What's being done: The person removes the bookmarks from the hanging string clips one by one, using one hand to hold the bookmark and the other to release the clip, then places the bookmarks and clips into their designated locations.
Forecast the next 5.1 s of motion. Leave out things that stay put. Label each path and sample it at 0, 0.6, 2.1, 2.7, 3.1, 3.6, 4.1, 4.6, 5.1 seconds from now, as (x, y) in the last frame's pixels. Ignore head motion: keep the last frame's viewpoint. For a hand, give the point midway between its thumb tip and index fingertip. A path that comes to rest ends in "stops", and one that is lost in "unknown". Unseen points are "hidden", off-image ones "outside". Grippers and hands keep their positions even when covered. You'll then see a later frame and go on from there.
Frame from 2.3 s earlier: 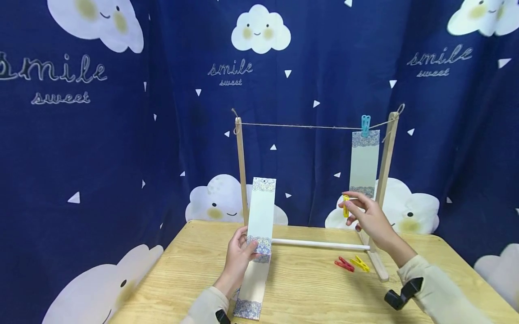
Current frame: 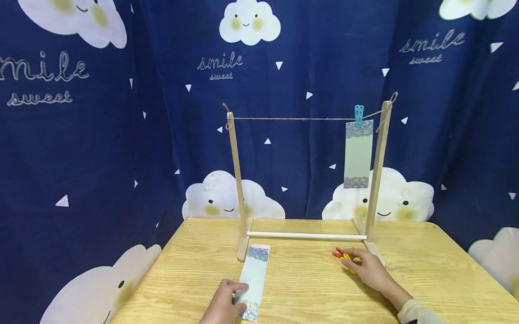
left hand: (250, 296) (250, 299) (256, 266) (281, 226) (302, 200) (314, 182) (338, 174) (355, 181) (352, 178)
right hand: (343, 256) (340, 263) (348, 236) (360, 191) (362, 161) (369, 126) (366, 107) (361, 104) (361, 109)

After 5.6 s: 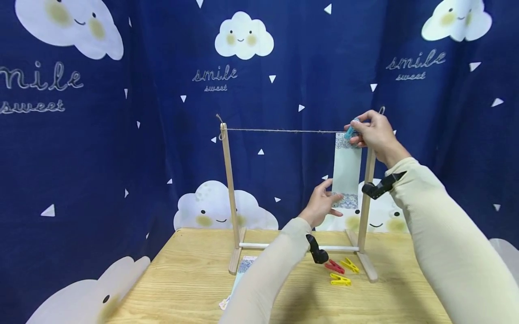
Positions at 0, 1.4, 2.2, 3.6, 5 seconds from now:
pale green bookmark with floral ends: (346, 170) (328, 172) (303, 189) (268, 231) (245, 263)
blue clothespin: (350, 131) (356, 129) (346, 152) (347, 209) (357, 246)
left hand: (346, 188) (328, 189) (303, 207) (269, 249) (242, 270)
right hand: (356, 121) (364, 119) (351, 143) (348, 199) (357, 235)

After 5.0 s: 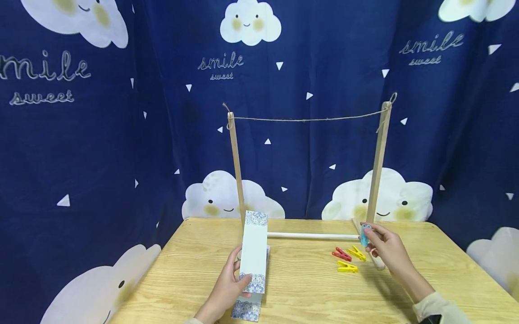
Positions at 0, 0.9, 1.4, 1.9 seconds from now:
pale green bookmark with floral ends: (254, 252) (252, 281) stops
blue clothespin: (365, 236) (363, 260) (366, 264) (366, 266)
left hand: (250, 259) (249, 286) (249, 291) (248, 294)
right hand: (365, 225) (361, 258) (360, 262) (362, 267)

